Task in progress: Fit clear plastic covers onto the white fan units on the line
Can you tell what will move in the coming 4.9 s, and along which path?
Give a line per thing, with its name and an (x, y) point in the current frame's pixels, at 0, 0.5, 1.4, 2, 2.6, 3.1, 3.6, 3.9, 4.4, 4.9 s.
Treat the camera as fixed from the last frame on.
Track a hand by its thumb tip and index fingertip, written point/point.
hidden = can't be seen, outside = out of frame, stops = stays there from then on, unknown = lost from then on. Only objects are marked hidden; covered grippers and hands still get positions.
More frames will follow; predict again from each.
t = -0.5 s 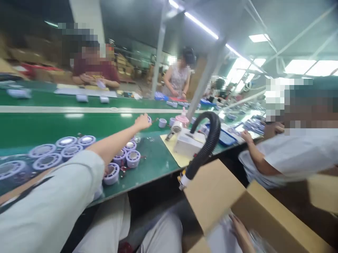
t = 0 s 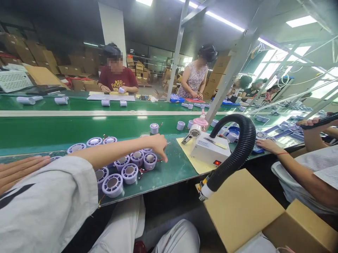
white fan unit: (150, 161) (180, 154) outside outside outside outside outside outside stops
left hand: (167, 155)/(162, 149) (181, 149)/(180, 152) outside outside outside outside/(177, 243) outside outside outside outside

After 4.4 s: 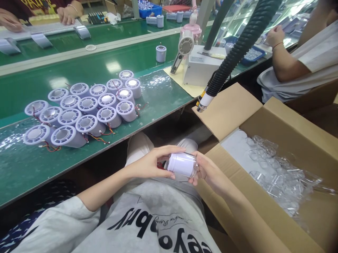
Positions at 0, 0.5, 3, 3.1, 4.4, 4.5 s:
white fan unit: (181, 164) (181, 164) (145, 48) stops
white fan unit: (126, 75) (126, 75) hidden (159, 117) (176, 153) (178, 155)
clear plastic cover: (189, 167) (189, 166) (145, 52) stops
clear plastic cover: hidden hidden hidden (208, 146) (187, 154) (187, 154)
right hand: (194, 154)/(188, 163) (191, 150)/(184, 177) unknown

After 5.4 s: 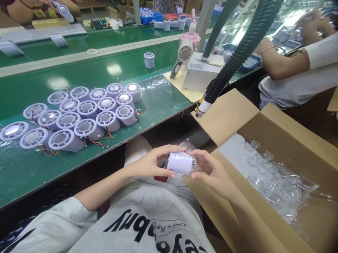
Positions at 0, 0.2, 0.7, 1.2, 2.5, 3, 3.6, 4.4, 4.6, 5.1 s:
white fan unit: (180, 163) (180, 163) (181, 164) (181, 163) hidden hidden (133, 61) stops
white fan unit: (134, 92) (134, 92) (134, 92) (134, 92) (134, 92) (134, 92) (162, 108) (177, 159) (179, 160) (181, 163)
clear plastic cover: (188, 164) (189, 165) (189, 165) (189, 165) hidden hidden (133, 64) stops
clear plastic cover: hidden hidden hidden hidden hidden hidden (219, 153) (189, 160) (188, 160) (189, 164)
right hand: (189, 174)/(188, 156) (190, 171)/(188, 156) (192, 158)/(186, 160) (191, 150)/(181, 170) (251, 140)/(250, 138) unknown

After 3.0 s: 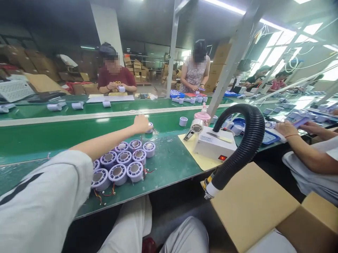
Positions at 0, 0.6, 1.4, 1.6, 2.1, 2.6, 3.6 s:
white fan unit: (149, 149) (171, 179) outside outside outside outside outside

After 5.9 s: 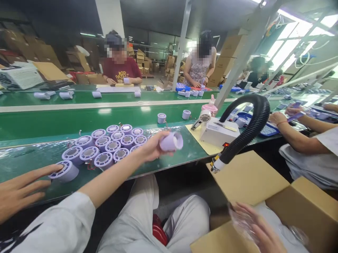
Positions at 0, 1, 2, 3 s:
white fan unit: (171, 142) (194, 215) (194, 222) (193, 222)
clear plastic cover: (243, 222) (204, 220) (203, 227) (202, 227)
left hand: (171, 136)/(174, 138) (191, 236)/(199, 204) (187, 245)/(201, 208) (188, 240)/(197, 209)
right hand: (241, 220)/(229, 202) (206, 215)/(205, 224) (205, 232)/(202, 216) (207, 213)/(187, 225)

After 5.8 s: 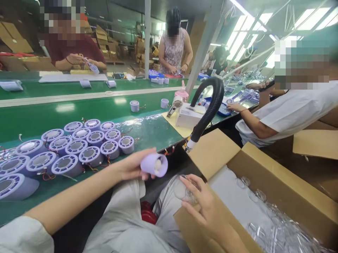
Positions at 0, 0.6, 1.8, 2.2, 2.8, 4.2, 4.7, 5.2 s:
white fan unit: hidden (165, 192) (168, 201) (168, 202) (167, 205) hidden (127, 106) (126, 108)
white fan unit: (127, 145) (127, 145) (127, 145) (127, 145) (127, 145) (127, 145) (127, 145) (147, 160)
clear plastic cover: (185, 190) (175, 194) (175, 202) (175, 204) (174, 207) hidden (127, 109) (127, 110)
right hand: (187, 199)/(182, 179) (176, 193)/(175, 203) (178, 211)/(177, 194) (180, 199)/(176, 194) (179, 188)/(168, 205) (244, 194)/(242, 193) unknown

